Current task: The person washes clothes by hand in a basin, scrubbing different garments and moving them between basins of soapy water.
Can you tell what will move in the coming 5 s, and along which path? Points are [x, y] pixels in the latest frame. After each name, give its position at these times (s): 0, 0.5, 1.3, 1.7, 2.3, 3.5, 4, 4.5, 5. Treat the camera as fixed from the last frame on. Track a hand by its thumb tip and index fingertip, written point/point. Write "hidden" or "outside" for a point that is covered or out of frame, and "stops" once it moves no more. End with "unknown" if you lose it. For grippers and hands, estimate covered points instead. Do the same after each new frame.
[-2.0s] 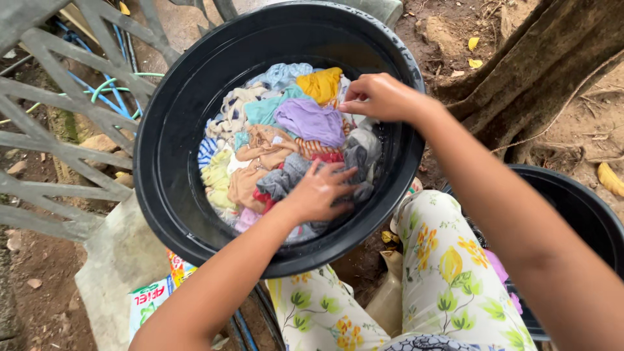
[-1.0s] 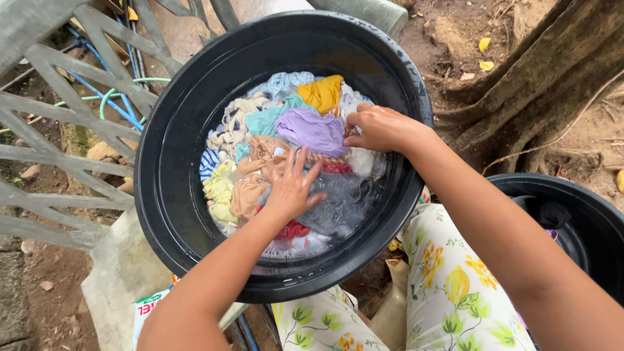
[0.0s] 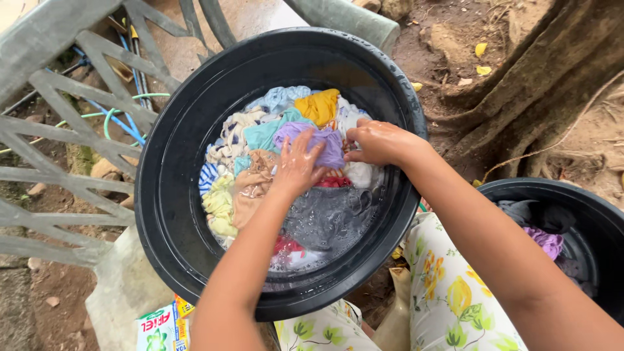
lavender garment: [312, 141] [309, 124] [273, 232] [269, 229] [250, 249] hidden hidden hidden hidden
rust-brown garment: hidden hidden hidden hidden [515, 259] [515, 259] [515, 259] [509, 245] [609, 192]
red and white floral garment: hidden hidden hidden hidden hidden hidden hidden [529, 258] [607, 218]
dark charcoal garment: hidden hidden hidden hidden [549, 269] [549, 269] [549, 269] [526, 279] [622, 232]
left hand: [323, 165]/[319, 143] [283, 96]/[293, 89] [291, 268]/[280, 232] [287, 268]/[274, 238] [277, 248]/[258, 223] [587, 96]/[599, 57] [553, 196]/[559, 178] [549, 201]/[550, 185] [550, 229]/[535, 185]
right hand: [347, 161]/[352, 145] [339, 153]/[339, 122] [342, 155]/[347, 136] [341, 155]/[346, 136] [342, 167]/[343, 148] [535, 180]/[555, 172] [491, 255]/[509, 240] [511, 254]/[512, 249] outside

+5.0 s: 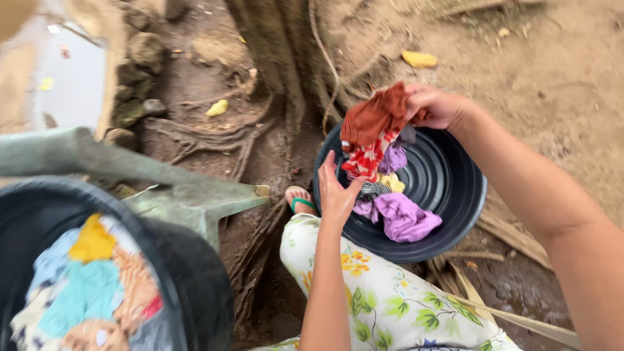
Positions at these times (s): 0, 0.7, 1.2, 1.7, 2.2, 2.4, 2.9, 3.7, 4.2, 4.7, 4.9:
rust-brown garment: [373, 117] [26, 176] [95, 316] [110, 288] [110, 288] [110, 288] [110, 288] [149, 259] [127, 271] [134, 269] [121, 284]
red and white floral garment: [367, 159] hidden outside outside outside outside outside outside outside outside outside
dark charcoal garment: [406, 135] [84, 289] outside [178, 285] [145, 282] [129, 280] [158, 293] [245, 282] stops
left hand: [362, 176]/[330, 151] outside/[5, 298] outside [203, 309]/[171, 283] [155, 291]/[142, 277] [159, 291]/[147, 271] outside/[124, 334] [187, 289]/[148, 295] [171, 286]/[139, 291] [181, 289]/[176, 289] [151, 312]/[143, 302]
right hand: [409, 114]/[389, 106] outside [54, 341]/[91, 311] [100, 259]/[125, 225] [84, 246]/[70, 245] [38, 269]/[19, 265] [141, 245]/[133, 239] [180, 267]/[174, 267] [176, 273]/[138, 275] [142, 256]/[133, 265] [104, 276]/[91, 287]

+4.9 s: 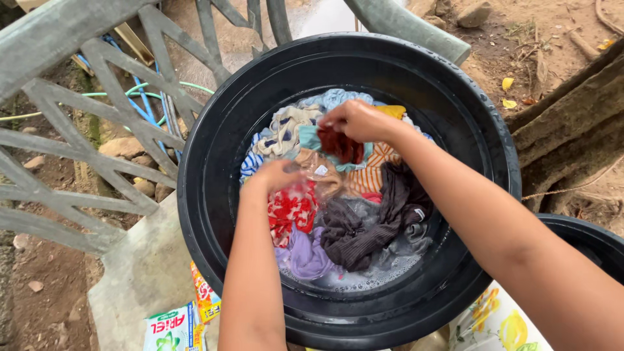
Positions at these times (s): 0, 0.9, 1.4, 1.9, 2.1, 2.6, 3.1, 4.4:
rust-brown garment: [340, 143] [254, 207] [247, 210] stops
left hand: [305, 178]/[294, 165] [259, 138]/[240, 125] [272, 146]/[256, 129] [285, 145]/[267, 123] [283, 145]/[267, 123] [292, 146]/[274, 123] [292, 143]/[278, 123] unknown
right hand: [339, 127]/[322, 124] [283, 240]/[254, 225] [342, 271]/[300, 249] [333, 259]/[297, 236] [321, 179]/[307, 151] [347, 151]/[346, 116] [404, 232]/[408, 212] [511, 147]/[528, 114]

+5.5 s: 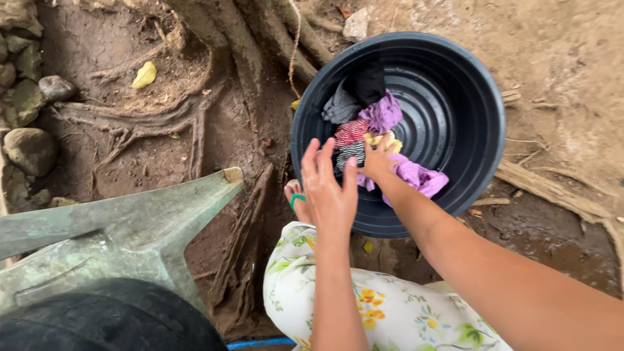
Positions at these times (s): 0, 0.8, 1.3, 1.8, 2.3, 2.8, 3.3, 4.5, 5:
black and white striped garment: [350, 155] [346, 157] [339, 152] [349, 112] [272, 79] hidden outside outside outside
light pink garment: [365, 180] [365, 180] [365, 180] [373, 157] [366, 315] hidden outside outside outside
pale yellow dotted garment: [384, 142] [356, 137] [378, 145] [395, 150] outside outside outside outside outside
red and white striped garment: [351, 133] [351, 133] [356, 132] hidden hidden hidden outside hidden hidden
left hand: [352, 159]/[330, 140] [348, 160]/[331, 144] [348, 161]/[330, 145] [334, 174]/[312, 162] [290, 283]/[299, 209] unknown
right hand: [357, 170]/[365, 140] [361, 159]/[350, 147] [350, 160]/[344, 148] [374, 128]/[361, 118] [389, 147]/[366, 96] unknown

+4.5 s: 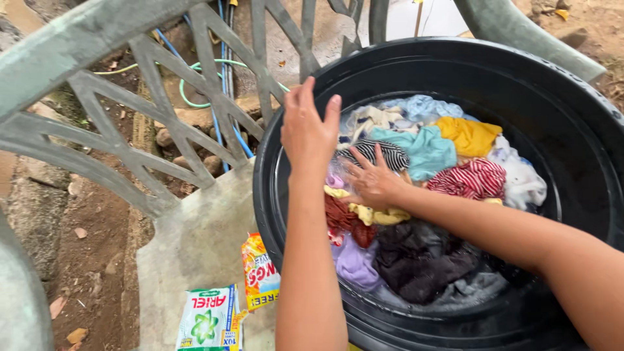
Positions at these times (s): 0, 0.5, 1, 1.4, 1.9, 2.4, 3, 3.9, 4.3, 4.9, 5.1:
black and white striped garment: [378, 154] [375, 152] [363, 111] [360, 154] [360, 162] [361, 157] [353, 142] [378, 155] stops
red and white striped garment: [468, 179] [468, 179] [468, 179] [468, 179] [468, 179] [468, 179] [468, 179] [503, 129] [402, 120] [391, 154] [412, 137]
left hand: [336, 98]/[309, 80] [333, 106]/[313, 91] [331, 104]/[312, 92] [325, 99]/[304, 90] [332, 95]/[307, 79] [342, 106]/[320, 86] [342, 103]/[320, 83] [366, 119]/[350, 100] [348, 100]/[357, 99] [378, 116]/[390, 117] [368, 113]/[365, 108]
right hand: [345, 205]/[345, 172] [359, 183]/[347, 168] [371, 67]/[365, 68] [366, 119]/[367, 115] [350, 188]/[375, 181] [360, 117]/[367, 129] [347, 167]/[350, 135] [468, 45]/[462, 60] [411, 59]/[416, 71] [397, 133]/[392, 126] [416, 108]/[414, 111]

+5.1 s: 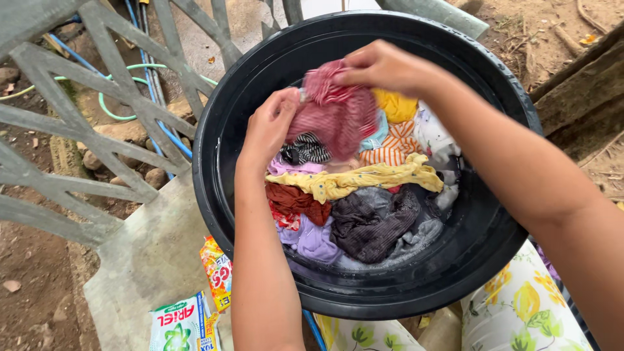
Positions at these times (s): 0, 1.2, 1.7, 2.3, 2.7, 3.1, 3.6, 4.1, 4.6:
red and white striped garment: [333, 109] [400, 127] [409, 119] [409, 119] [409, 119] [409, 119] [409, 119] [409, 119] hidden
left hand: [295, 95]/[294, 92] [332, 130]/[307, 107] [332, 139]/[313, 124] [336, 191]/[300, 160] [313, 201]/[300, 192] [317, 202]/[304, 202] [373, 226]/[362, 169] [347, 180]/[335, 155] [616, 109]/outside
right hand: [341, 85]/[342, 88] [363, 131]/[367, 115] [329, 119]/[328, 98] [324, 118]/[325, 92] [312, 120]/[318, 89] [299, 137]/[293, 113] [307, 137]/[304, 122] [438, 100]/[430, 76] [615, 162]/[597, 147]

